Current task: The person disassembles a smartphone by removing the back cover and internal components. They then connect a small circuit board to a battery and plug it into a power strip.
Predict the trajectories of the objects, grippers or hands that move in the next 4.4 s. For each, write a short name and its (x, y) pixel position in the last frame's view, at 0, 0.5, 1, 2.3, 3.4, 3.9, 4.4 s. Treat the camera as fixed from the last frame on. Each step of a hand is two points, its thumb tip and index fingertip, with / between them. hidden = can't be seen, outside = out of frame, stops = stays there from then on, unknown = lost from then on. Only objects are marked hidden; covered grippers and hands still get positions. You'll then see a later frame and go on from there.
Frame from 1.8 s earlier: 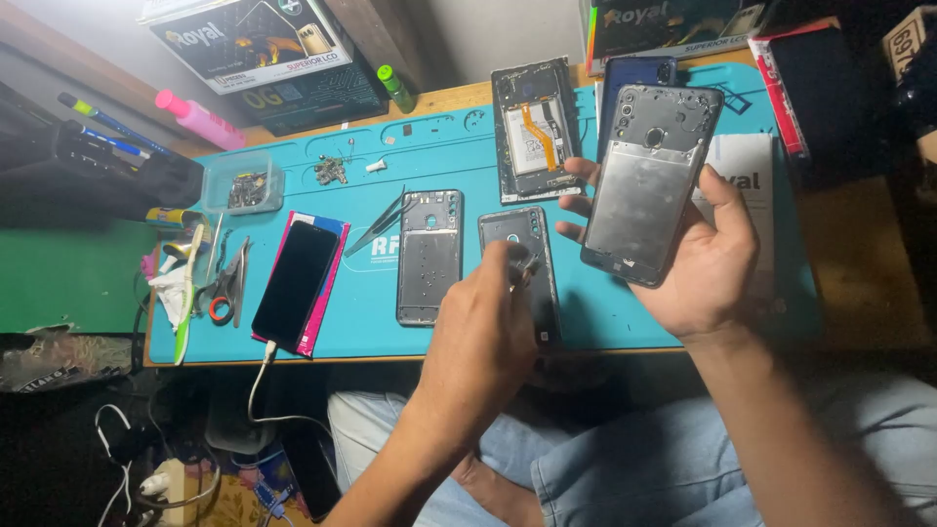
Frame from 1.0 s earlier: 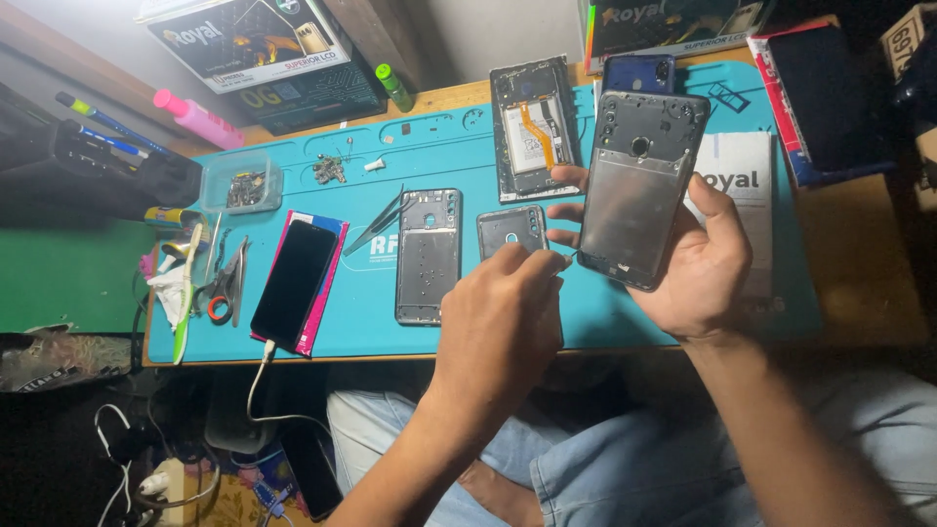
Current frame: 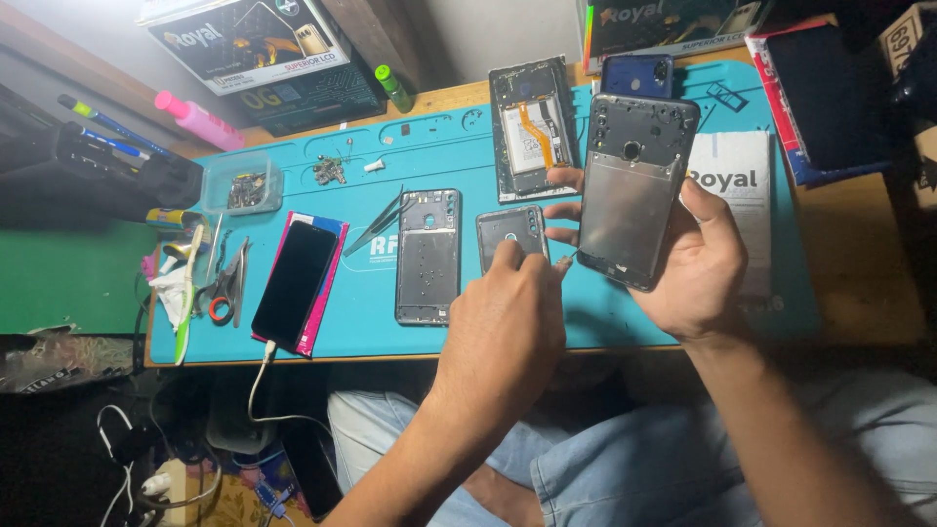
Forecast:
black smartphone without back cover: (635, 190) (637, 192) (638, 191) (636, 189) (622, 199) stops
small metal screwdriver: (561, 266) (554, 276) (555, 270) (527, 254) (608, 216) (603, 212) (589, 228)
left hand: (564, 268)/(540, 299) (571, 285)/(541, 287) (555, 286)/(540, 281) (503, 286)/(527, 222) (606, 229)/(601, 217) (600, 226)/(583, 242) (596, 238)/(584, 229)
right hand: (685, 183)/(580, 160) (687, 183)/(585, 159) (688, 184)/(586, 160) (687, 173)/(597, 149) (659, 197)/(580, 173) (649, 207)/(644, 189) (656, 203)/(654, 187)

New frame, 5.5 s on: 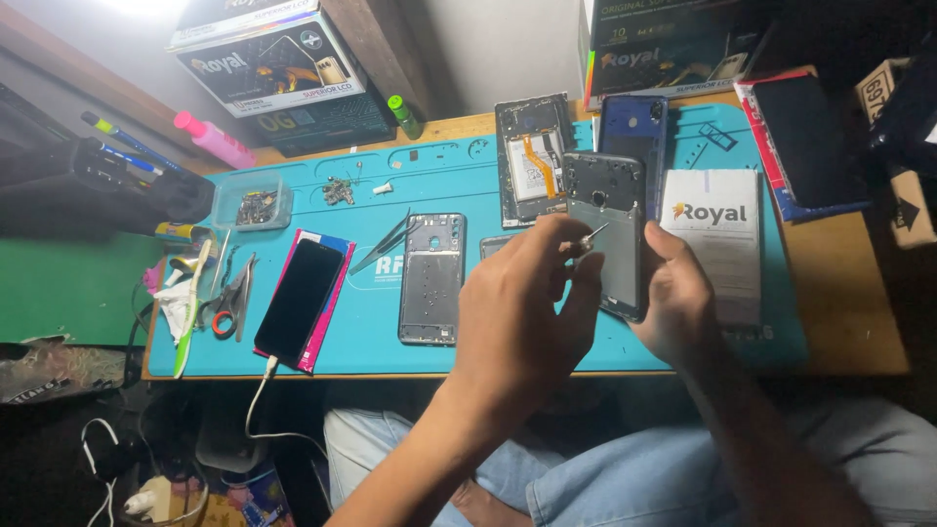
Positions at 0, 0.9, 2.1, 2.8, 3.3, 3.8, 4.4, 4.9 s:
black smartphone without back cover: (609, 234) (599, 205) (599, 206) (628, 228) (611, 240) stops
small metal screwdriver: (574, 250) (595, 236) (599, 231) (517, 287) (553, 261) (567, 254) (566, 255) (579, 243)
left hand: (589, 262)/(581, 250) (601, 250)/(595, 231) (588, 232)/(599, 210) (513, 304)/(509, 295) (564, 253)/(574, 240) (577, 250)/(588, 237) (594, 266)/(568, 226) (574, 256)/(572, 252)
right hand: (661, 270)/(640, 234) (623, 237)/(593, 261) (623, 223)/(580, 228) (668, 206)/(583, 201) (655, 234)/(592, 230) (639, 227)/(596, 233) (629, 233)/(566, 243) (613, 253)/(572, 235)

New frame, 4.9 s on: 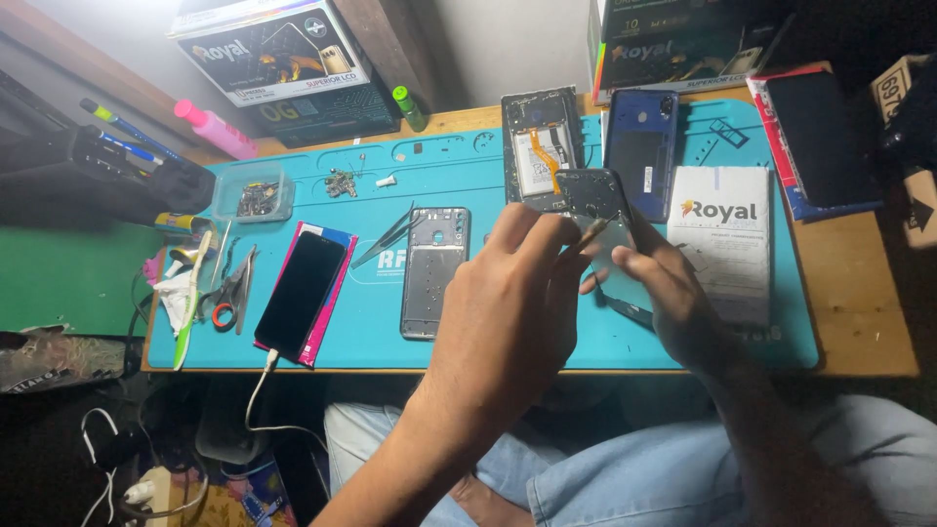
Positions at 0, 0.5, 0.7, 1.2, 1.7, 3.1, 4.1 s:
black smartphone without back cover: (609, 242) (607, 240) (606, 240) (604, 242) (613, 241) (629, 232) (622, 241)
small metal screwdriver: (581, 242) (584, 237) (587, 237) (563, 257) (570, 251) (402, 361) (566, 247)
left hand: (576, 256)/(575, 251) (582, 249)/(575, 244) (579, 249)/(571, 256) (592, 265)/(567, 237) (567, 282)/(569, 236) (504, 302)/(491, 316) (573, 251)/(573, 249)
right hand: (616, 252)/(574, 233) (628, 254)/(606, 223) (623, 246)/(589, 204) (618, 265)/(616, 234) (632, 244)/(606, 231) (652, 223)/(579, 218) (650, 239)/(630, 208)

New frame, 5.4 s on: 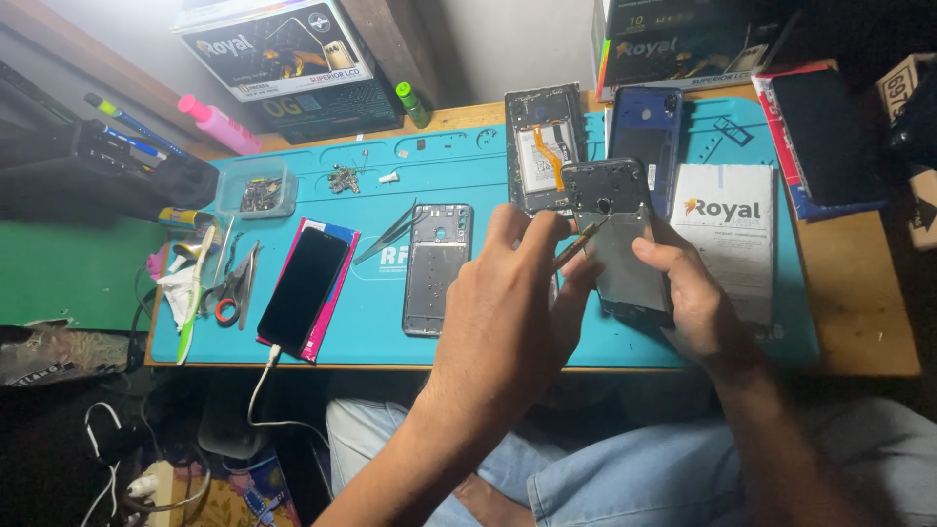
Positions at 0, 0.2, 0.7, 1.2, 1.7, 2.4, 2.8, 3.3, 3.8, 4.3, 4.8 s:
black smartphone without back cover: (618, 240) (617, 240) (617, 240) (636, 227) (633, 230) (621, 239) (616, 241) (613, 241) (614, 241) (612, 242) (634, 230)
small metal screwdriver: (568, 253) (567, 252) (573, 243) hidden hidden (577, 227) (583, 223) (579, 228) (568, 245) (572, 235) (479, 300)
left hand: (592, 262)/(567, 243) (591, 262)/(564, 242) (571, 256)/(553, 266) (509, 298)/(504, 312) (495, 296)/(524, 220) (571, 242)/(572, 266) (572, 252)/(568, 253) (577, 257)/(559, 270) (594, 261)/(558, 255) (575, 252)/(552, 256) (517, 292)/(538, 203)
right hand: (644, 242)/(630, 211) (642, 242)/(622, 227) (638, 242)/(610, 223) (660, 219)/(584, 212) (658, 221)/(583, 211) (650, 242)/(649, 203) (635, 243)/(606, 213) (633, 243)/(586, 215) (645, 247)/(626, 225) (636, 245)/(593, 229) (660, 221)/(582, 215)

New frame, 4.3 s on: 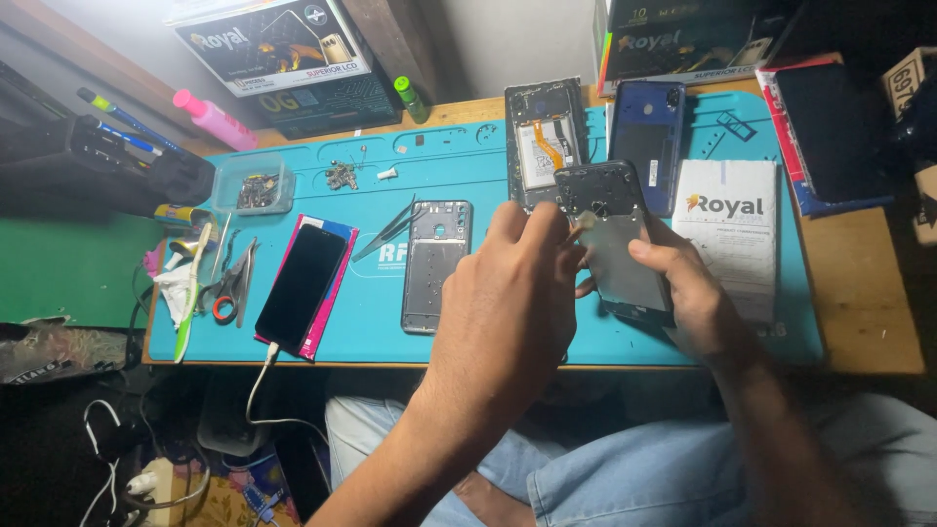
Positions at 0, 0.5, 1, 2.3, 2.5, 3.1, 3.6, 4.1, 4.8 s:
black smartphone without back cover: (613, 240) (636, 228) (646, 224) (664, 210) (657, 212) (626, 223) (623, 229) (620, 229) (624, 263)
small metal screwdriver: (572, 233) (478, 298) (407, 348) (545, 325) (511, 311) (380, 274) (384, 274) (385, 275) (378, 263)
left hand: (576, 250)/(552, 254) (517, 291)/(538, 200) (507, 289)/(501, 303) (559, 324)/(557, 319) (518, 313)/(521, 297) (379, 272)/(384, 252) (383, 277)/(384, 258) (383, 278)/(385, 259) (393, 275)/(388, 262)
right hand: (637, 243)/(594, 226) (662, 219)/(583, 213) (672, 208)/(598, 188) (722, 183)/(634, 160) (709, 183)/(630, 162) (671, 197)/(600, 167) (666, 206)/(599, 175) (663, 204)/(596, 177) (629, 245)/(597, 209)

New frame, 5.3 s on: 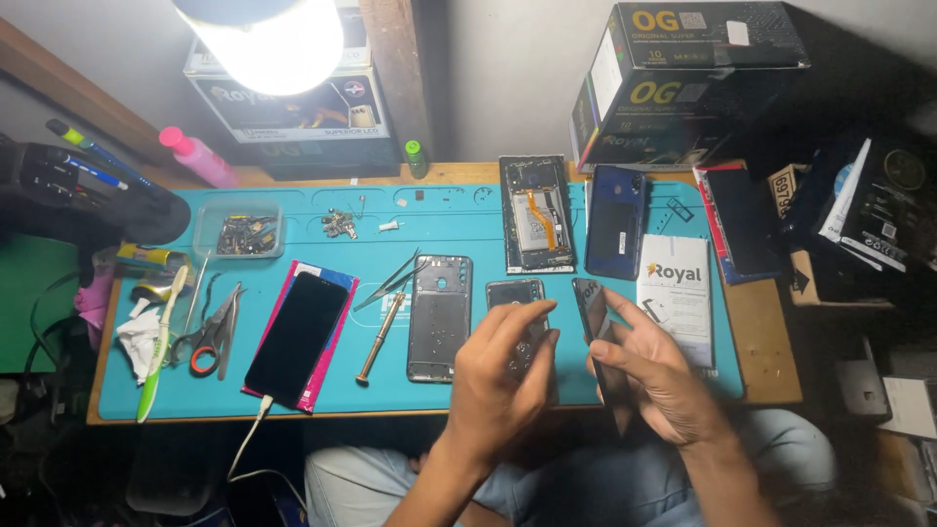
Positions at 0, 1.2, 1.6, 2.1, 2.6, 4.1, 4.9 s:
black smartphone without back cover: (602, 346) (619, 352) (615, 335) (606, 315) (636, 302) (610, 294) (612, 291)
left hand: (552, 335)/(553, 305) (570, 299)/(578, 288) (621, 381)/(598, 297) (661, 406)/(636, 367) (599, 356)/(610, 348) (581, 367)/(586, 352) (585, 360)/(597, 349)
right hand: (592, 346)/(589, 285) (605, 335)/(566, 287) (601, 308)/(568, 279) (603, 303)/(580, 284) (624, 269)/(630, 229) (585, 269)/(633, 224) (591, 247)/(613, 229)

